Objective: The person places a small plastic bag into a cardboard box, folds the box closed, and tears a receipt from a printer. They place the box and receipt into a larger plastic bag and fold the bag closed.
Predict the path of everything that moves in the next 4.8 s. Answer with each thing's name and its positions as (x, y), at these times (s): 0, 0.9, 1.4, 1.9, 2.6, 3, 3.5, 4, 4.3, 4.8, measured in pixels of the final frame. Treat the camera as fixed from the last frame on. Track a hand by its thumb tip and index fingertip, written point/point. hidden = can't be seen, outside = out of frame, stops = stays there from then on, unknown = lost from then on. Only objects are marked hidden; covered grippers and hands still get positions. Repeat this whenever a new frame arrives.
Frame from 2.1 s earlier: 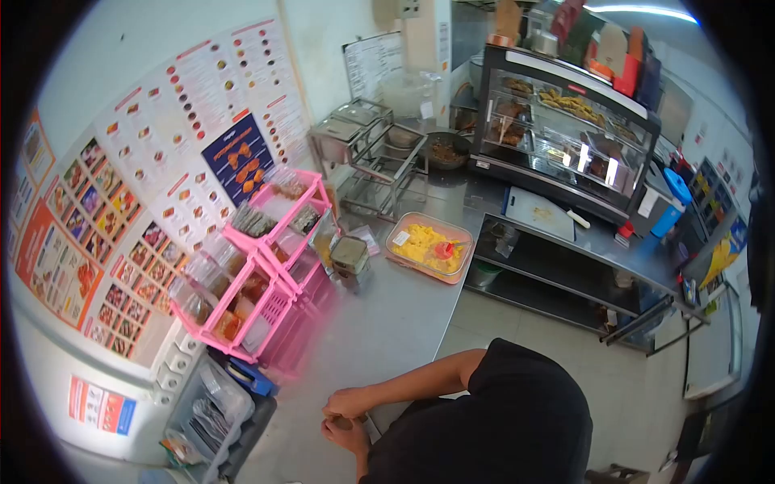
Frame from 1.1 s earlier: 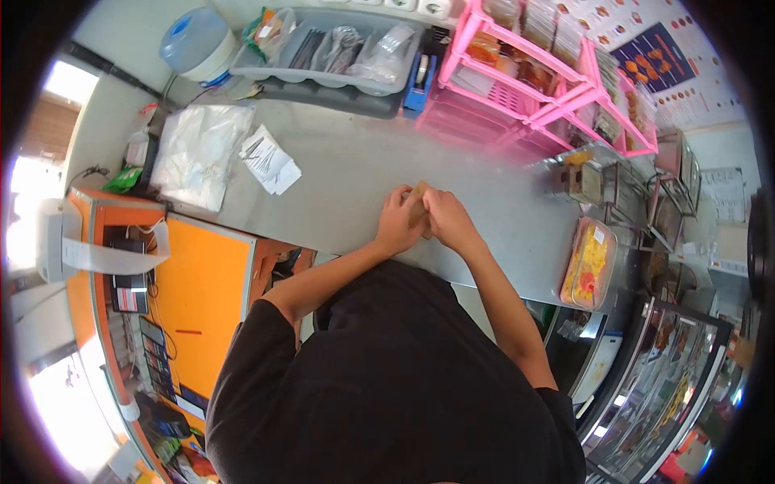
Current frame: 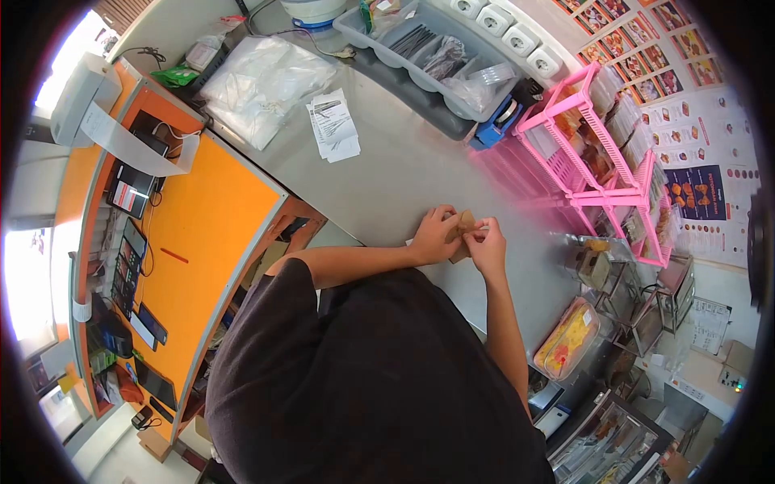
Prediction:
long white label backing strip: (136, 151) (136, 151) (136, 151) (136, 151) (136, 151) (136, 151) (136, 151) (130, 139) stops
left hand: (457, 238)/(462, 227) (458, 245)/(463, 227) (461, 245)/(463, 226) (461, 244)/(463, 223) (422, 256)/(434, 243) (430, 262)/(438, 245) (371, 242)/(369, 233) (99, 144)/(98, 144) (101, 150)/(102, 142) (97, 150)/(97, 143)
right hand: (468, 234)/(478, 227) (471, 235)/(473, 229) (473, 232)/(481, 227) (470, 232)/(477, 226) (454, 253)/(481, 216) (458, 253)/(474, 212) (423, 297)/(430, 265) (226, 215)/(217, 203) (89, 163)/(80, 153) (87, 148)/(83, 145)

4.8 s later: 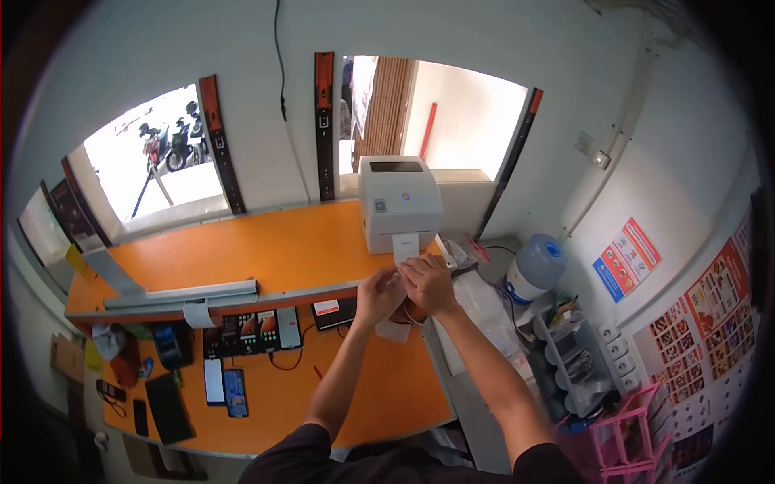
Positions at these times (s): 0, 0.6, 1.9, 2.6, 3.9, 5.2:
small white sticker label: (401, 269) (490, 280) outside stops
clear plastic carrier bag: hidden hidden hidden hidden (496, 325) (482, 303)
left hand: (396, 278)/(396, 270) (406, 310)/(402, 302) outside outside (499, 336)/(499, 332) (483, 267)/(478, 274)
right hand: (403, 274)/(402, 267) (489, 290)/(492, 290) outside outside (535, 483)/(543, 483) (564, 454)/(567, 455)

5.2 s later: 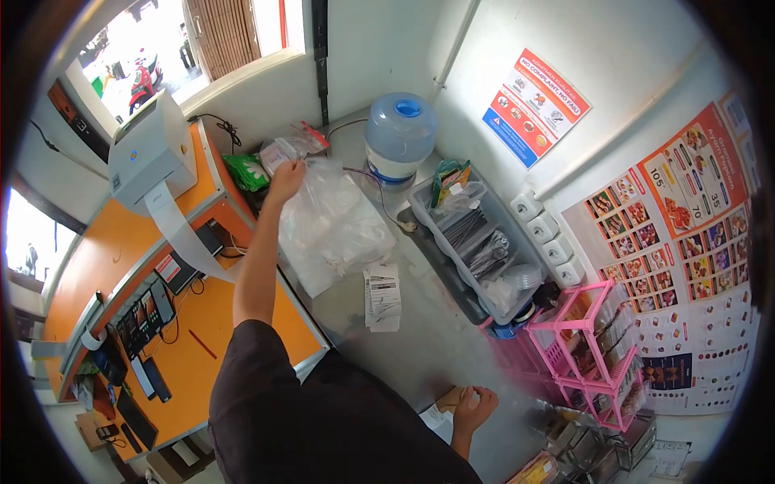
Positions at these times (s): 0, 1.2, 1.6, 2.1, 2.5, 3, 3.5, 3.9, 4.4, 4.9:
clear plastic carrier bag: (317, 206) (412, 348) (447, 422) (467, 412) (465, 411) (413, 475) outside (365, 482) (393, 428) (419, 381)
left hand: (302, 162)/(302, 172) (370, 284)/(367, 293) (448, 411)/(435, 406) (469, 409)/(459, 409) (469, 422)/(464, 419) (435, 449)/(437, 444) (371, 466)/(370, 465) (347, 448)/(339, 449) (367, 384)/(373, 366) (376, 360)/(380, 367)
right hand: (471, 388)/(475, 390) (463, 368)/(451, 375) (438, 418)/(435, 416) (453, 426)/(439, 432) (439, 430)/(442, 427) outside outside outside (435, 439)/(434, 428) (471, 382)/(466, 381)

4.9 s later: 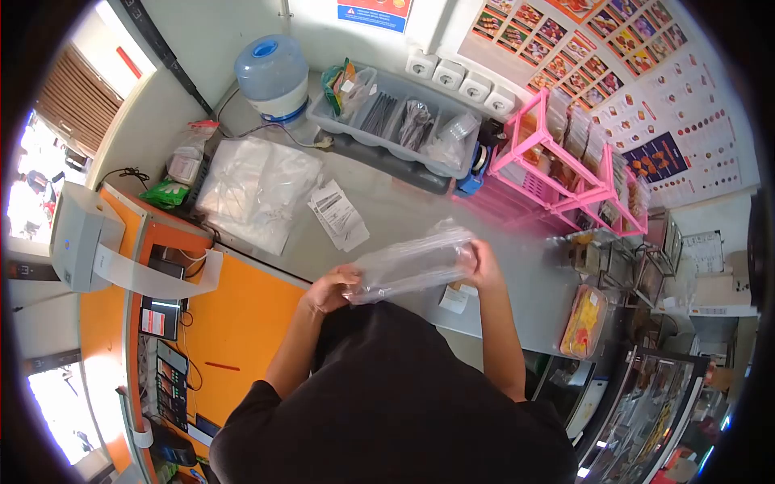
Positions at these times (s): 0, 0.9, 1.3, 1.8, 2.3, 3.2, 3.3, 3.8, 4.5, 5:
brown cardboard food box: (460, 278) (460, 278) (460, 278) (460, 278) (460, 278) (405, 259) (408, 259) (411, 260) (411, 260) hidden
white printed order receipt: (454, 301) (454, 301) (454, 301) (454, 301) (454, 301) (454, 301) (454, 301) (466, 280) (477, 412) outside
small white sticker label: (468, 291) (468, 291) (468, 291) (468, 291) (447, 286) (404, 275) (407, 274) (410, 276) (410, 276) hidden
clear plastic carrier bag: (409, 266) (398, 247) (396, 254) (376, 262) (378, 264) (414, 264) (416, 264) (413, 262) (453, 327) hidden
small clear plastic packet: hidden (451, 139) (451, 140) (383, 271) hidden hidden hidden hidden hidden hidden
left hand: (356, 269)/(364, 274) (362, 261)/(342, 240) (349, 240)/(346, 244) (346, 244)/(342, 239) (345, 262)/(335, 239) (387, 250)/(381, 242) (384, 249)/(378, 244) (381, 251)/(361, 234) (477, 410)/(475, 394) outside
right hand: (462, 242)/(456, 244) (450, 133)/(453, 125) (449, 160)/(439, 154) (389, 257)/(388, 267) (417, 278)/(420, 247) (416, 283)/(412, 243) (419, 281)/(417, 242) (459, 290)/(463, 292) (469, 422)/(471, 416) outside

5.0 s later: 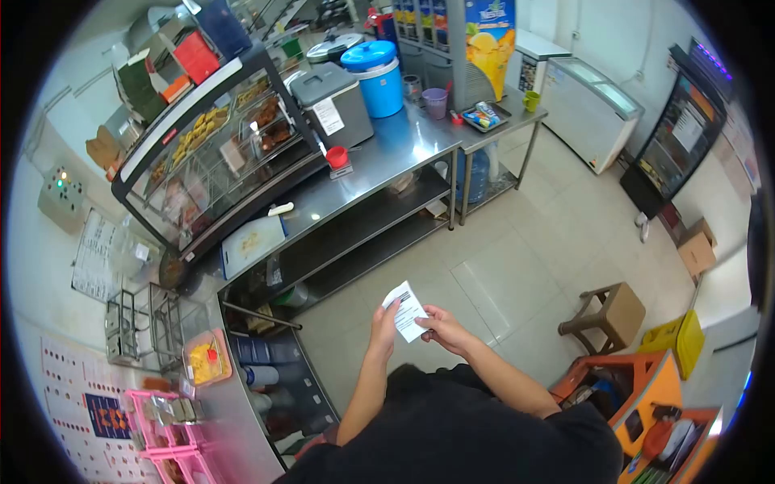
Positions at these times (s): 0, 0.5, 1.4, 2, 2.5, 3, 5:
white printed order receipt: (406, 311) (392, 216) (312, 55) (317, 55) (321, 56) (316, 58) (315, 63)
left hand: (396, 301)/(401, 297) (388, 202)/(399, 196) (306, 49)/(310, 50) unknown
right hand: (416, 319)/(412, 315) (402, 223)/(398, 224) (393, 78)/(391, 79) unknown

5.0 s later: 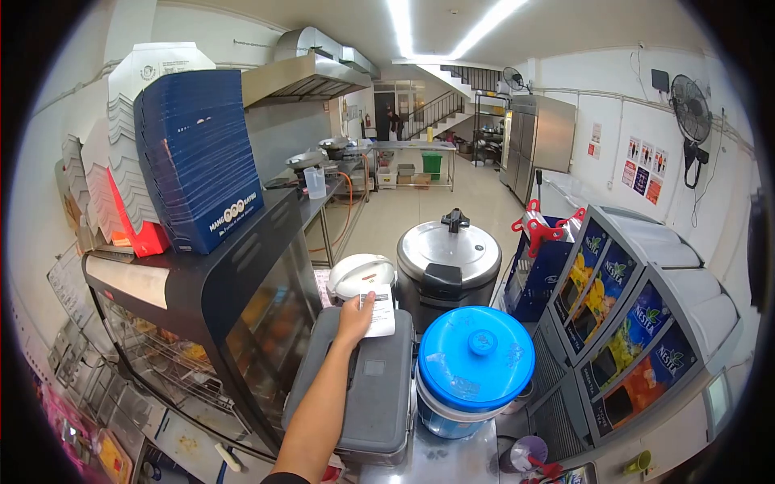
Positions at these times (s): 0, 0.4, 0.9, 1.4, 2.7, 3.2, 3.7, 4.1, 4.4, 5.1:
white printed order receipt: (378, 311) (379, 311) (380, 311) (381, 312) (380, 311) (380, 311) (373, 304) outside outside outside
left hand: (372, 294)/(376, 302) (374, 292)/(379, 301) (374, 292)/(378, 301) (375, 292)/(379, 301) (374, 292)/(379, 301) (374, 291)/(379, 301) (360, 290)/(363, 298) outside outside outside
right hand: outside/(455, 483) outside outside outside outside outside outside outside outside outside

